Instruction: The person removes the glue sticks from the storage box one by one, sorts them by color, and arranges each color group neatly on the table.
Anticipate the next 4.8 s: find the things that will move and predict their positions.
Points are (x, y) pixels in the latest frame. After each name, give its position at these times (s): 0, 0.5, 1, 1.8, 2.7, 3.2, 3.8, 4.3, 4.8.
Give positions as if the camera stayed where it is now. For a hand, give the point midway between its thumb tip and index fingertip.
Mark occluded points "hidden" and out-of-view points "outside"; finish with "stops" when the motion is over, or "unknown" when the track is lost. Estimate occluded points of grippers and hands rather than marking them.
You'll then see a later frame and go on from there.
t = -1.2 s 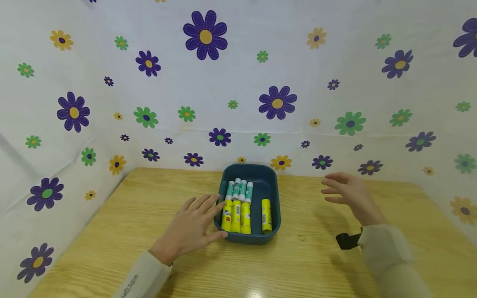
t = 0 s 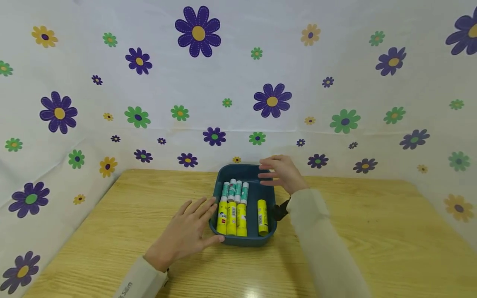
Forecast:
green and white glue stick: (244, 193) (244, 193) (244, 193) (244, 193) (243, 190) (247, 176) (271, 172) (284, 180) (294, 191)
right hand: (262, 161) (249, 167) (249, 172) (246, 178) (243, 184) (249, 170) (272, 165) (284, 174) (294, 185)

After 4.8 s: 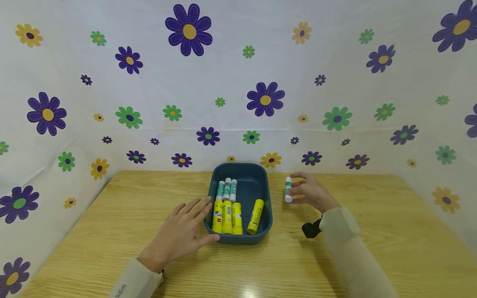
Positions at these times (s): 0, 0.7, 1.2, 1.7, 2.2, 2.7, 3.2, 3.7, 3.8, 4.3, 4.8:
green and white glue stick: (288, 190) (298, 195) stops
right hand: (288, 183) (297, 190) (296, 191) (295, 191) (297, 179) (280, 163) (258, 160) (245, 166) (244, 168) (241, 174) (240, 181)

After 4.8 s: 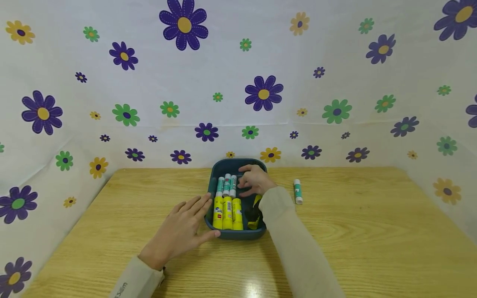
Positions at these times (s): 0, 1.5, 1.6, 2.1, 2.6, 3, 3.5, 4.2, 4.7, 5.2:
green and white glue stick: (233, 185) (231, 185) (231, 183) (244, 169) (258, 164) (274, 162) (288, 168) (304, 179) (309, 184) (308, 189)
right hand: (240, 177) (232, 181) (232, 177) (246, 165) (260, 160) (276, 158) (290, 164) (305, 174) (310, 179) (308, 185)

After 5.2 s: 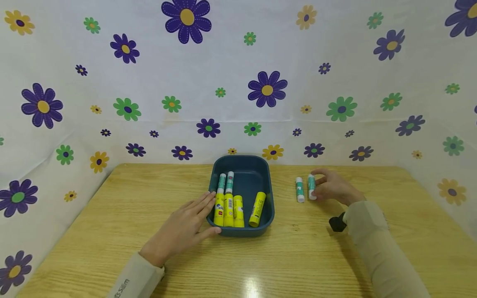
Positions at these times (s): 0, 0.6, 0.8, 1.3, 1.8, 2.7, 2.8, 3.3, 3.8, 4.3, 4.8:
right hand: (310, 183) (307, 187) (306, 188) (306, 185) (307, 170) (257, 155) (253, 157) (241, 164) (238, 169) (233, 170) (229, 172)

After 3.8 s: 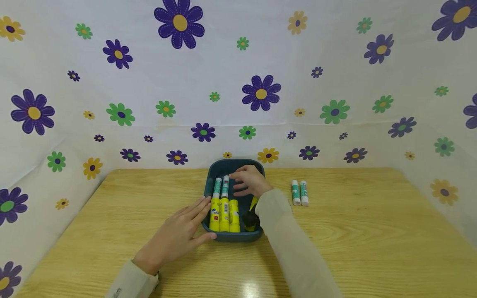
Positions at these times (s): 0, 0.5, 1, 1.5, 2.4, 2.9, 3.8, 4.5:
green and white glue stick: (225, 186) (225, 186) (223, 188) (222, 186) (230, 174) (243, 164) (267, 163) (292, 166)
right hand: (233, 173) (229, 174) (225, 176) (223, 180) (232, 167) (244, 158) (268, 157) (292, 160)

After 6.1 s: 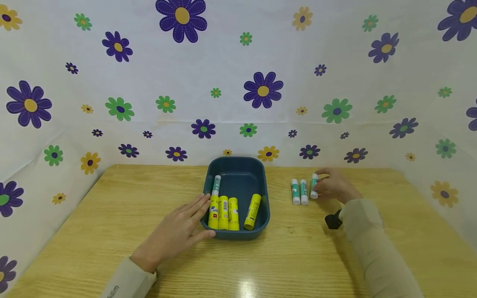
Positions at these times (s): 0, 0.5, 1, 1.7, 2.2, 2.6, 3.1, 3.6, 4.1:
right hand: (313, 181) (311, 185) (310, 186) (311, 185) (308, 169) (286, 160) (266, 156) (247, 158) (233, 166)

